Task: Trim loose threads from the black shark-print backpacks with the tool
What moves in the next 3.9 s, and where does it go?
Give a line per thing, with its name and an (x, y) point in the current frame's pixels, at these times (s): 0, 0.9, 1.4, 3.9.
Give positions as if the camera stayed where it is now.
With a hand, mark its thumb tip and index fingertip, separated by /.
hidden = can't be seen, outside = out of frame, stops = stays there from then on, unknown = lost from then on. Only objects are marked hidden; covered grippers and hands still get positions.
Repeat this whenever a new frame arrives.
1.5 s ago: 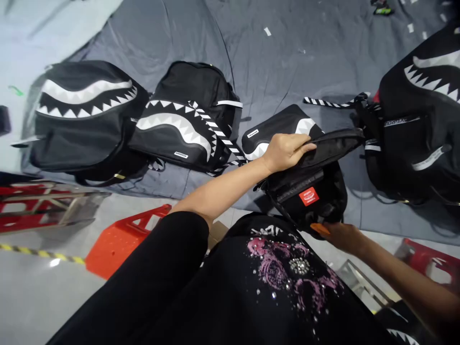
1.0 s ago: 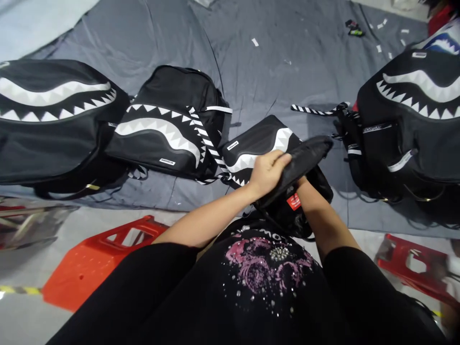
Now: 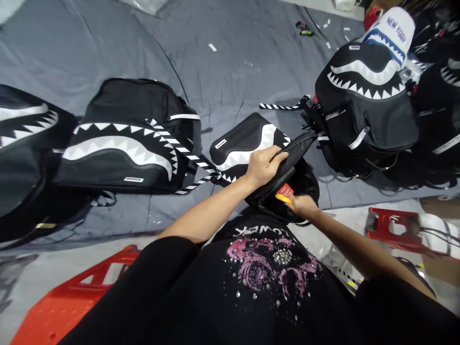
orange tool with thin metal nozzle: (285, 199) (307, 185) hidden hidden
black shark-print backpack: (266, 165) (282, 160) (279, 158) (282, 167)
left hand: (287, 153)/(281, 161) (290, 149)/(281, 152) (291, 148)/(283, 147) (265, 179)/(255, 175)
right hand: (289, 204)/(293, 198) (303, 190)/(304, 190) unknown

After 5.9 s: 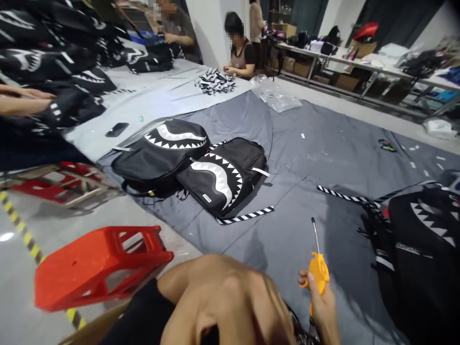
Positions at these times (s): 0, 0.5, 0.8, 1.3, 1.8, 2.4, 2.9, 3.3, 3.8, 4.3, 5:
orange tool with thin metal nozzle: (318, 271) (320, 272) (321, 273) (322, 274) (339, 288) (328, 293) (351, 247) (339, 242) (324, 269) (387, 291) (403, 288)
black shark-print backpack: (224, 175) (224, 175) (225, 171) (267, 177) (288, 217) (291, 242) (308, 243) (308, 238) (312, 241) stops

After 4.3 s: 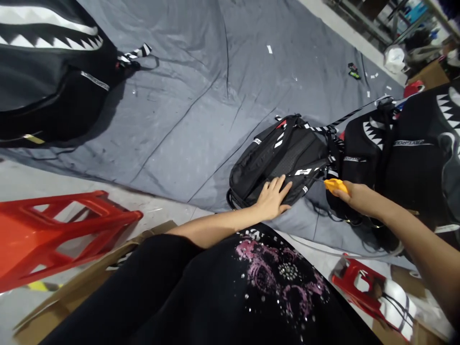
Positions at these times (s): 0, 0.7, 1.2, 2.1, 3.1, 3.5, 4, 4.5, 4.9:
orange tool with thin metal nozzle: (336, 186) (345, 182) (320, 232) (291, 219) (271, 266) (261, 248) (262, 250) (272, 226) (282, 202)
black shark-print backpack: (279, 165) (283, 171) (285, 171) (295, 169) (289, 169) (290, 171) (291, 169) stops
left hand: (286, 204)/(288, 180) (284, 189)/(285, 181) (247, 170)/(249, 170) (258, 165)/(267, 179) (254, 167)/(266, 181) (260, 170)/(265, 183) (263, 213)/(282, 207) (268, 211)/(284, 205) (268, 212)/(280, 205)
right hand: (336, 187)/(341, 186) (344, 186)/(351, 185) (320, 238)/(322, 236) (286, 222)/(290, 225) (266, 269)/(267, 269) (257, 252)/(259, 255) (252, 253)/(258, 255) unknown

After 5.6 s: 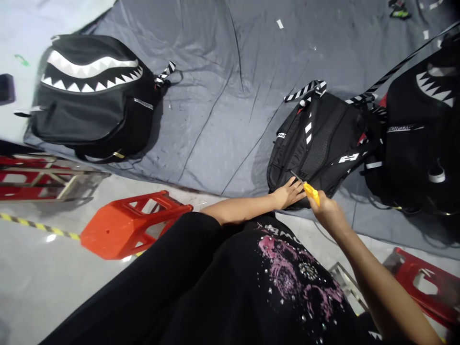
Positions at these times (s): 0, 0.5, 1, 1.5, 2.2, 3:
orange tool with thin metal nozzle: (312, 194) (314, 196) (309, 190) (313, 190) (365, 218) (343, 227)
black shark-print backpack: (320, 146) (322, 147) (319, 143) (319, 144) (317, 148) (321, 129)
left hand: (296, 198)/(308, 193) (298, 198)/(310, 193) (297, 197)/(308, 192) (295, 197)/(309, 191) (293, 197)/(312, 191) (296, 162)/(294, 149)
right hand: (310, 198)/(317, 198) (313, 200)/(319, 201) (309, 196)/(314, 196) (311, 196)/(317, 197) (357, 223)/(360, 227) (339, 234)/(333, 232)

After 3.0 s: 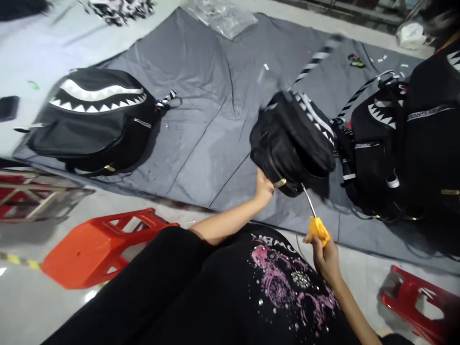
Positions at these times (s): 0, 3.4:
orange tool with thin metal nozzle: (318, 231) (313, 215)
black shark-print backpack: (293, 144) (265, 160)
left hand: (275, 172)/(273, 161) (269, 164)/(260, 170)
right hand: (314, 237)/(311, 237) (304, 218)/(311, 220)

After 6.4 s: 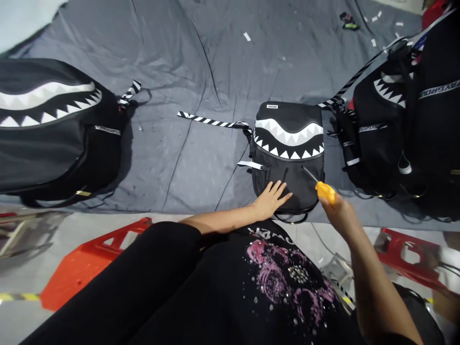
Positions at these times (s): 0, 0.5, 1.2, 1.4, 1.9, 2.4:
orange tool with thin metal nozzle: (326, 193) (301, 168) (313, 159) (316, 161) (319, 158) (325, 157)
left hand: (274, 205)/(292, 195) (275, 205)/(291, 195) (276, 210)/(290, 196) (277, 211)/(290, 196) (277, 212)/(290, 196) (284, 214)/(292, 195)
right hand: (325, 197)/(328, 196) (302, 171)/(307, 169) (310, 162)/(318, 162) (309, 163)/(316, 164) (314, 161)/(319, 163) (313, 160)/(319, 162)

